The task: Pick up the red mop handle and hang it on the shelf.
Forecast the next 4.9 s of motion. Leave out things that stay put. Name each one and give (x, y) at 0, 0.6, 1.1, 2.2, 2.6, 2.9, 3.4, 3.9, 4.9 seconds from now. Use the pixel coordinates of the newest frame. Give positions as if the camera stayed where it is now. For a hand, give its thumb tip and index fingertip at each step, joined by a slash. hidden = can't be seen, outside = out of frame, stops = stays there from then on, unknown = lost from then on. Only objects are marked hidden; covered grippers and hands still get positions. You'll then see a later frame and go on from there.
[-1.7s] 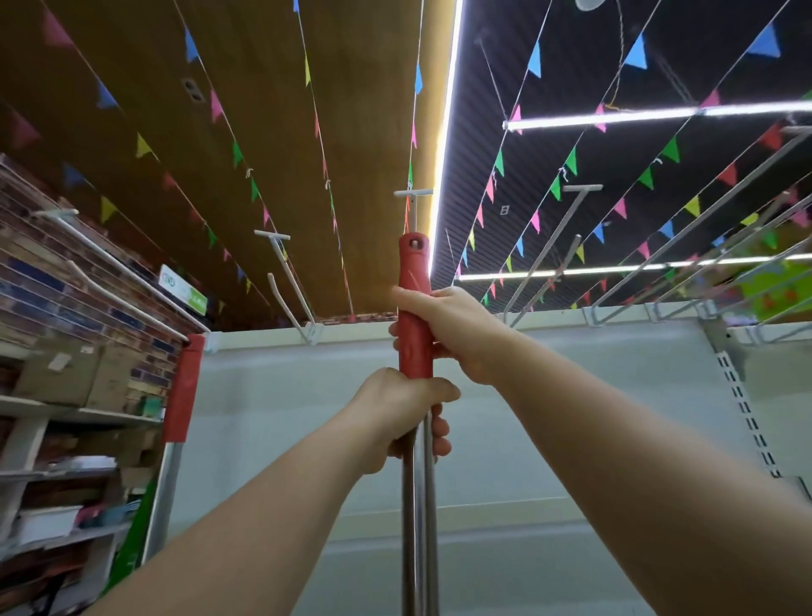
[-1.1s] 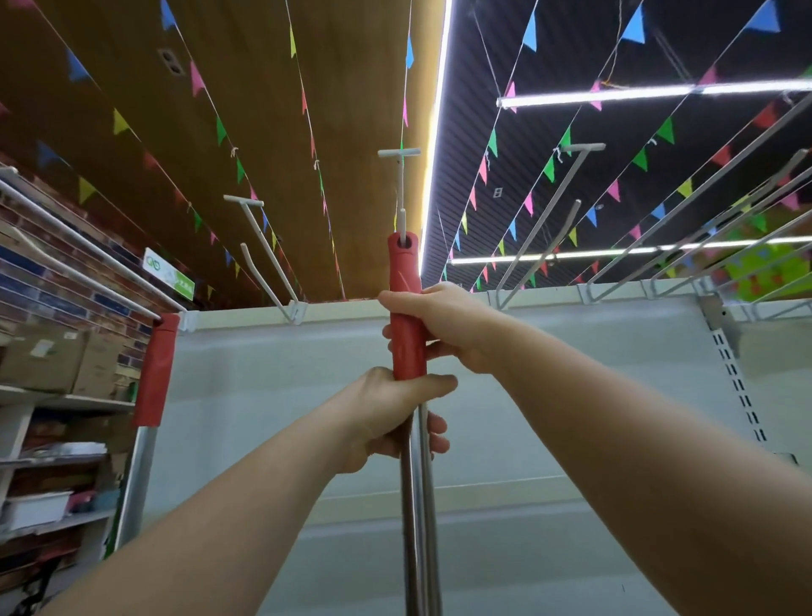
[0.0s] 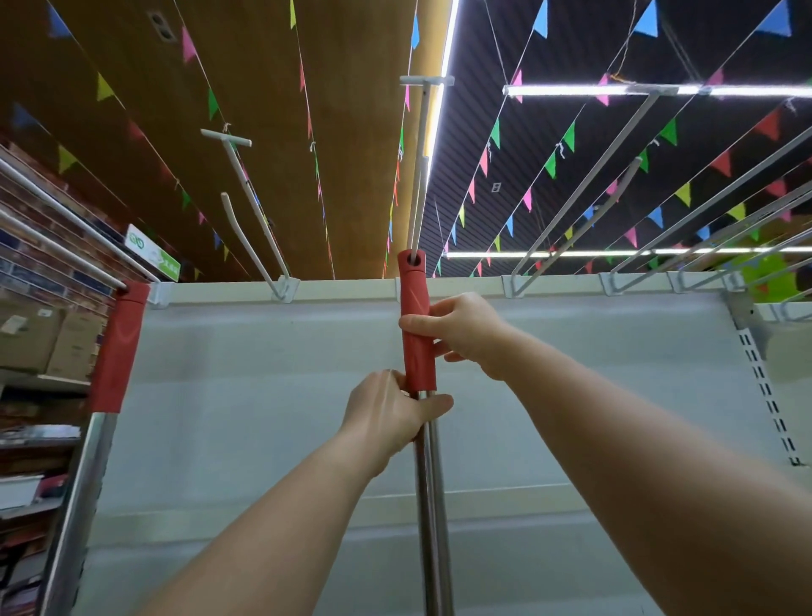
left hand: (454, 394)/(427, 400) (435, 399)/(409, 395) (440, 404)/(424, 400) unknown
right hand: (397, 321)/(409, 329) (393, 333)/(405, 341) (411, 344)/(425, 344) unknown

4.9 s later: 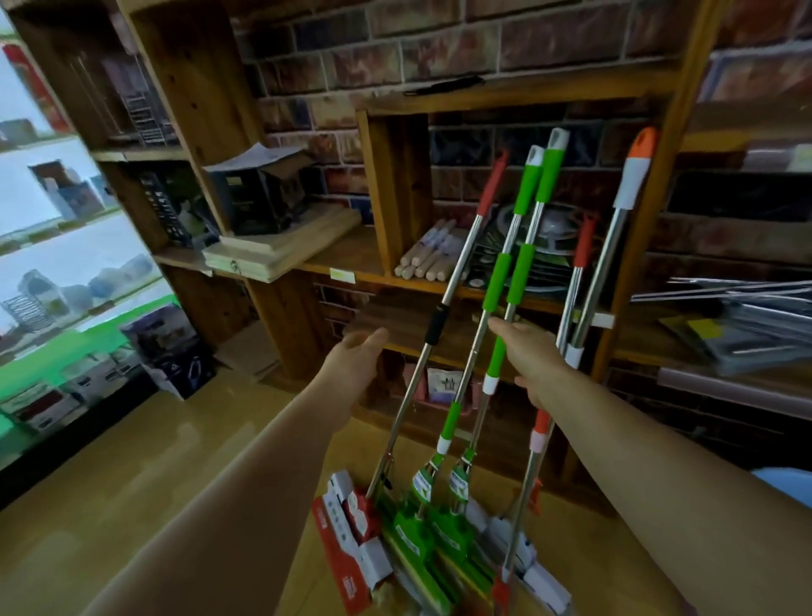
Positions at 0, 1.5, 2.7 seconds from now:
red-handled mop with black grip: (422, 362) (473, 246) (330, 232)
left hand: (383, 326)/(370, 333) (479, 213)/(473, 212) (347, 210)/(347, 204)
right hand: (489, 313)/(499, 321) (477, 181)/(483, 193) (317, 150)/(334, 154)

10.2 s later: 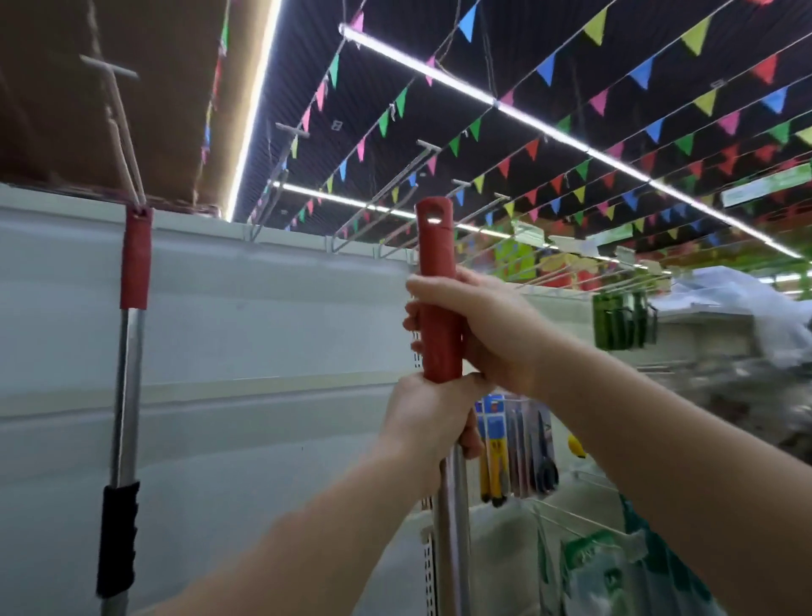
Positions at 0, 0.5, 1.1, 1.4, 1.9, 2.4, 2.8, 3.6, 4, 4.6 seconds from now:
red-handled mop with black grip: (447, 400) (440, 352) (425, 311) (411, 312) (385, 327) (366, 330) (356, 331) (349, 333) (358, 361) hidden
left hand: (488, 388)/(478, 401) (469, 350)/(471, 346) (452, 300)/(452, 293) (438, 301)/(436, 295) (408, 317)/(402, 317) (377, 330)/(374, 329) (363, 328)/(358, 330) (356, 332)/(354, 336) (354, 386)/(337, 375) outside
right hand: (398, 293)/(400, 289) (428, 266)/(423, 272) (416, 225)/(412, 236) (404, 231)/(400, 242) (376, 259)/(372, 265) (355, 280)/(355, 281) (345, 297)/(351, 298) (346, 309)/(345, 304) (337, 343)/(328, 326) outside

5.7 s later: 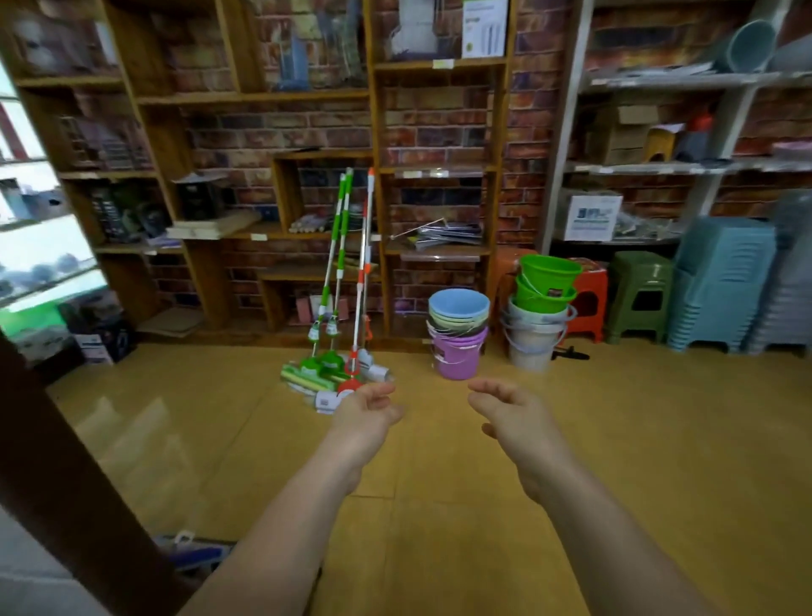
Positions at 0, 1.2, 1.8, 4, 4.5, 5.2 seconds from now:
red mop with triangular hanging loop: (359, 305) (359, 305) (359, 305) hidden (374, 251) (360, 247)
left hand: (407, 402)/(400, 382) (330, 262)/(329, 260) (321, 212)/(323, 212) unknown
right hand: (470, 389)/(464, 381) (349, 250)/(344, 247) (333, 213)/(330, 213) (360, 193)/(359, 192) (364, 189)/(363, 189) (355, 184)/(353, 183)

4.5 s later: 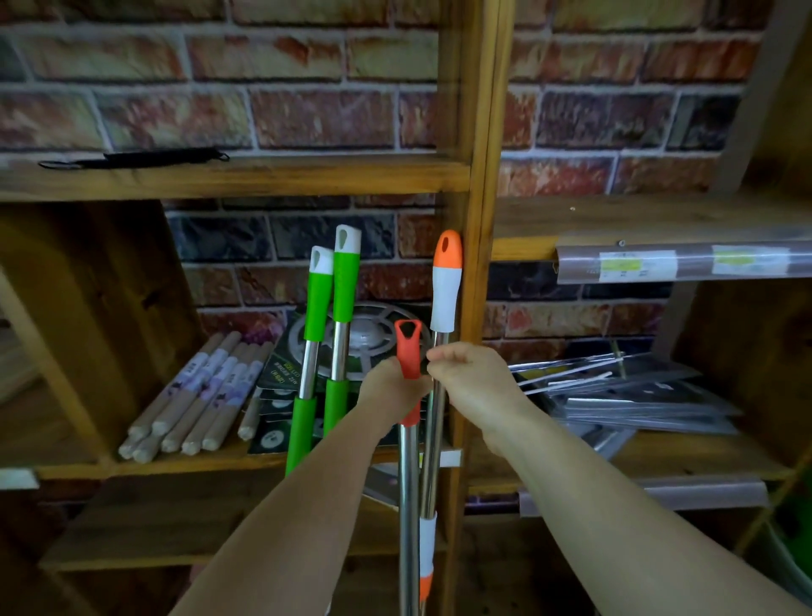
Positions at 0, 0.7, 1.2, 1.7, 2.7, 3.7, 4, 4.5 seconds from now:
red mop with triangular hanging loop: (409, 451) (389, 530) outside hidden hidden hidden hidden hidden
left hand: (424, 381)/(417, 378) (463, 536)/(455, 565) unknown
right hand: (433, 354)/(420, 344) (461, 460)/(425, 418) unknown

